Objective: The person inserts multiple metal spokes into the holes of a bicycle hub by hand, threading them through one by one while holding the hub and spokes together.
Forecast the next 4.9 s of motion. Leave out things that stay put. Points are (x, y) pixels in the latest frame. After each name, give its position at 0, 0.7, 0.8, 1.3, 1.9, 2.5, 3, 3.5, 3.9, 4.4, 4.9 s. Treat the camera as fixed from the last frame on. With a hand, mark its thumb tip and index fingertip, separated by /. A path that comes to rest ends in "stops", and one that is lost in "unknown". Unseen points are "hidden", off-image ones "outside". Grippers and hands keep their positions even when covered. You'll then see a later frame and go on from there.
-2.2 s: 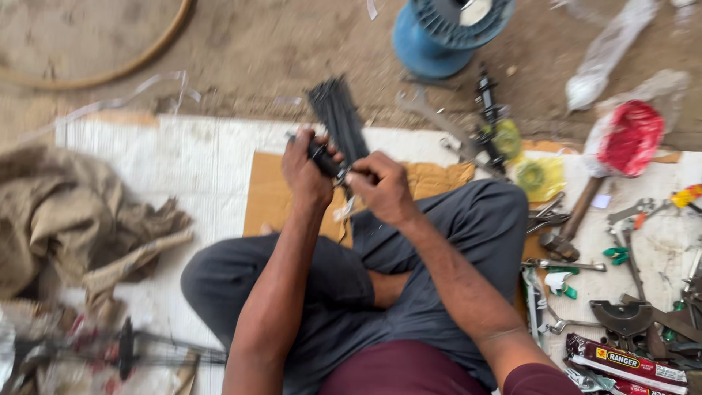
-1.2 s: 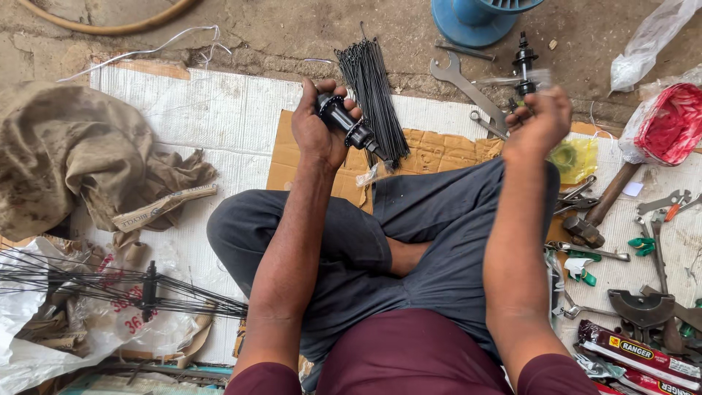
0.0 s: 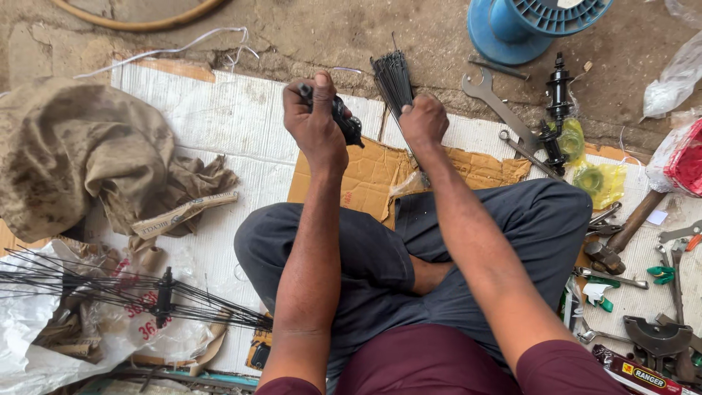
black bicycle hub: (343, 121) (354, 122) (358, 124) (348, 109) (345, 97) (355, 125) (357, 143) (357, 144) (378, 153) (372, 153) (387, 154)
handful of black spokes: (404, 97) (488, 116) (473, 115) (453, 106) (428, 81) (538, 126) (478, 163) (541, 180) (658, 270) (552, 203) (698, 312)
left hand: (317, 77)/(317, 91) (343, 86)/(336, 87) (342, 85)/(347, 83) (362, 93)/(357, 92) (358, 84)/(353, 85) (329, 88)/(338, 85) (348, 112)/(337, 107) (355, 112)/(345, 110) (382, 128)/(374, 121) (379, 123)/(372, 116) (395, 128)/(388, 123)
right hand: (407, 107)/(414, 114) (492, 96)/(481, 101) (463, 113)/(460, 115) (448, 119)/(461, 116) (420, 89)/(428, 97) (516, 134)/(510, 132) (472, 191)/(468, 195) (502, 193)/(491, 188) (610, 264)/(598, 267) (532, 219)/(526, 219) (651, 311)/(648, 299)

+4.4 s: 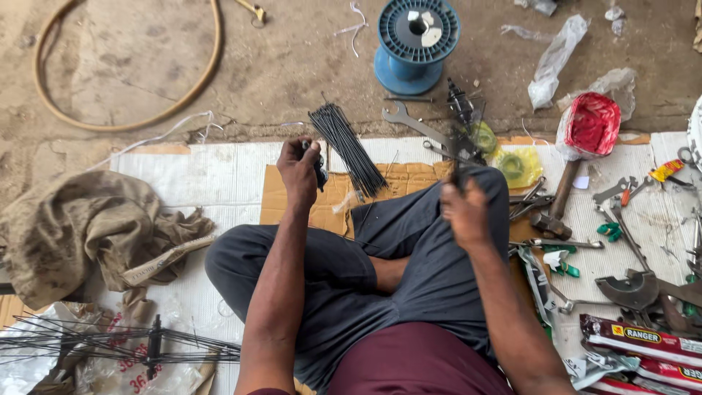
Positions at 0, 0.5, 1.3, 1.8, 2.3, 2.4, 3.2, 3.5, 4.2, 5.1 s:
black bicycle hub: (316, 165) (327, 163) (313, 167) (285, 99) (295, 86) (296, 87) (301, 105) (302, 105) stops
handful of black spokes: (456, 167) (567, 202) (553, 203) (469, 211) (446, 208) (449, 196) (443, 83) (418, 57) (406, 91) (411, 91)
left hand: (314, 141)/(308, 138) (326, 142)/(321, 139) (303, 140)/(300, 136) (261, 77)/(259, 64) (309, 86)/(307, 73) (312, 87)/(305, 72) (321, 96)/(310, 77) (324, 99)/(312, 80) (330, 102)/(319, 85) (331, 101)/(319, 85)
right hand: (447, 182)/(445, 186) (540, 214)/(535, 206) (527, 222)/(519, 221) (464, 229)/(457, 233) (440, 231)/(430, 230) (426, 224)/(415, 227) (403, 92)/(396, 90) (380, 82)/(373, 83) (362, 93)/(360, 91) (363, 92)/(363, 92)

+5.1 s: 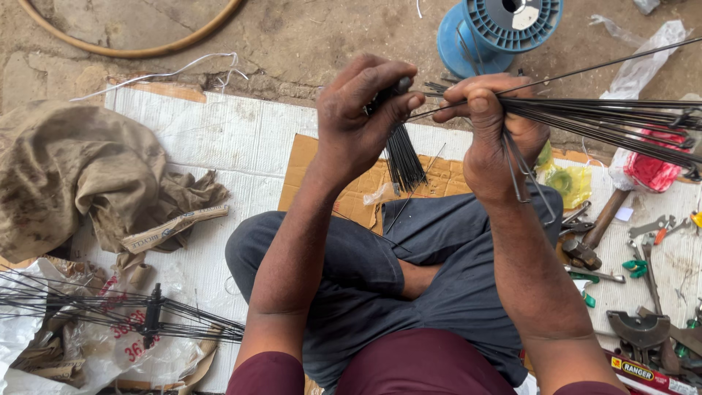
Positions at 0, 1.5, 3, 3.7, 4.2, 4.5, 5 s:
black bicycle hub: (389, 94) (386, 91) (373, 90) (376, 86) stops
handful of black spokes: (551, 112) (545, 114) (531, 127) (503, 161) (541, 138) (534, 118) (517, 146)
left hand: (424, 97)/(414, 70) (417, 96)/(411, 67) (410, 97)/(396, 76) (414, 91)/(398, 71) (415, 95)/(401, 74) (420, 95)/(405, 71) (418, 97)/(404, 69)
right hand: (478, 96)/(469, 91) (468, 94)/(462, 88) (498, 156)/(490, 161) (465, 184)/(460, 179) (502, 129)/(493, 118) (504, 107)/(489, 106) (476, 134)/(471, 116)

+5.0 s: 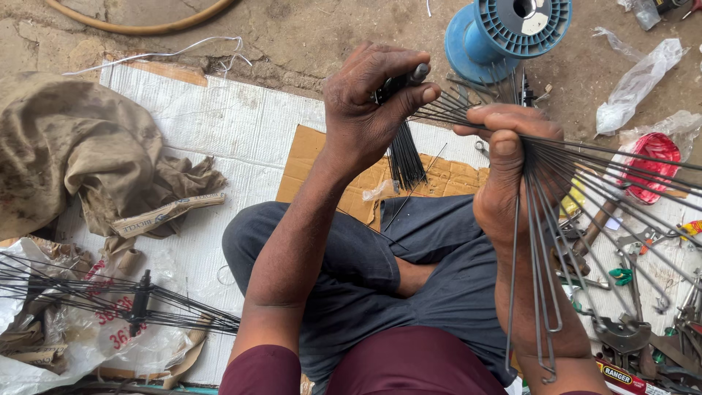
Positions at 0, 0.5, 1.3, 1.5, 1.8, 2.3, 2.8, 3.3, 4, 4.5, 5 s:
black bicycle hub: (399, 83) (399, 82) (404, 83) (405, 83) (408, 85) (403, 81) (402, 78) (409, 77) (409, 78) (409, 71) (405, 72)
handful of black spokes: (543, 154) (522, 158) (541, 141) (533, 152) (524, 144) (535, 147) (454, 133) (537, 143) (529, 133) (536, 121) (575, 139)
left hand: (438, 95)/(427, 64) (438, 94)/(425, 61) (440, 94)/(430, 62) (442, 94)/(430, 63) (442, 95)/(432, 64) (435, 88)/(430, 57) (436, 86)/(432, 54) (436, 87)/(435, 51) (434, 86)/(434, 56) (431, 80)/(431, 47) (427, 83)/(430, 52)
right hand: (502, 139)/(495, 119) (476, 143)/(470, 122) (497, 125)/(485, 114) (497, 130)/(487, 118) (471, 118)/(466, 113) (501, 135)/(491, 113) (431, 128)/(439, 121) (504, 124)/(488, 108) (490, 115)/(471, 107) (503, 107)/(488, 107) (554, 128)/(534, 104)

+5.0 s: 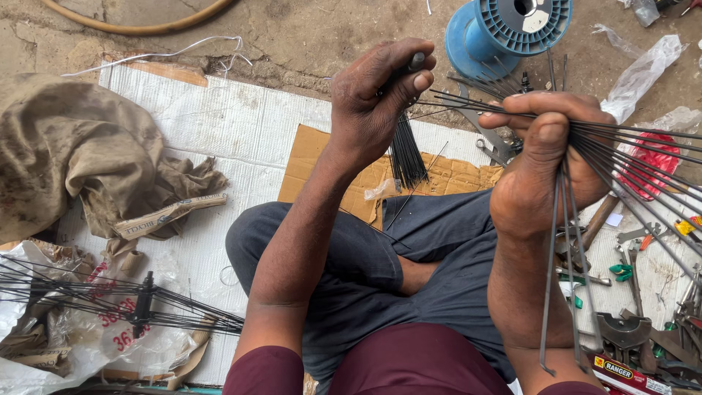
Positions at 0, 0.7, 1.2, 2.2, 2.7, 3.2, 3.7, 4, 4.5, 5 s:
handful of black spokes: (577, 136) (568, 132) (550, 128) (447, 129) (555, 114) (520, 100) (524, 102) (494, 97) (596, 91) (500, 71)
left hand: (428, 81)/(430, 50) (428, 81)/(430, 50) (434, 79)/(435, 44) (430, 82)/(432, 48) (431, 82)/(434, 49) (432, 77)/(436, 44) (429, 85)/(437, 51) (432, 87)/(441, 57) (428, 88)/(436, 57) (431, 87)/(441, 61)
right hand: (556, 125)/(535, 101) (531, 119)/(510, 108) (521, 113)/(498, 100) (435, 114)/(444, 115) (530, 106)/(506, 95) (486, 86)/(468, 94) (494, 90)/(475, 92) (470, 85)/(458, 90) (575, 82)/(539, 79) (484, 45)/(472, 63)

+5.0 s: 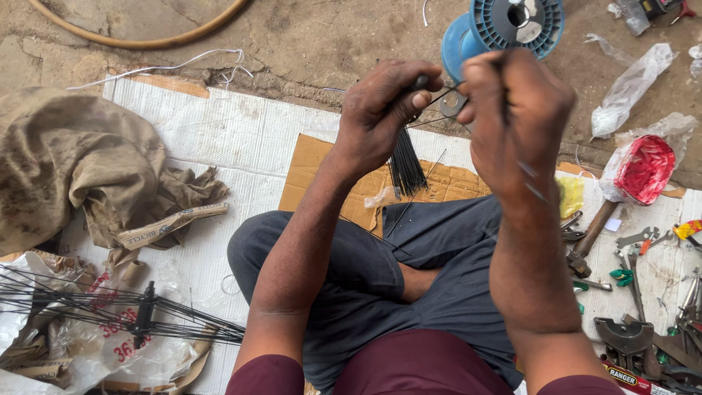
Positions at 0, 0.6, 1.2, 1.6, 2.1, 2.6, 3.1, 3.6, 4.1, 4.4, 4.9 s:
black bicycle hub: (410, 91) (413, 72) (398, 75) (395, 78) (404, 80) (403, 80) (404, 76) (405, 78) (391, 66) (401, 75) (408, 75)
handful of black spokes: (496, 79) (509, 70) (589, 35) (574, 40) (575, 50) (567, 39) (521, 54) (490, 138) (423, 114) (460, 118) (482, 101)
left hand: (431, 95)/(439, 71) (426, 72)/(431, 48) (426, 85)/(415, 67) (427, 85)/(415, 68) (431, 90)/(434, 71) (427, 88)/(433, 67) (426, 82)/(434, 66) (435, 88)/(430, 64) (420, 71)/(408, 44) (429, 82)/(423, 55) (430, 84)/(427, 56)
right hand: (480, 55)/(469, 72) (462, 46)/(464, 58) (590, 32)/(556, 36) (573, 31)/(542, 38) (544, 25)/(521, 49) (530, 14)/(510, 31) (481, 33)/(469, 38) (494, 105)/(471, 111) (390, 121)/(389, 117) (416, 108)/(426, 101) (444, 85)/(448, 89)

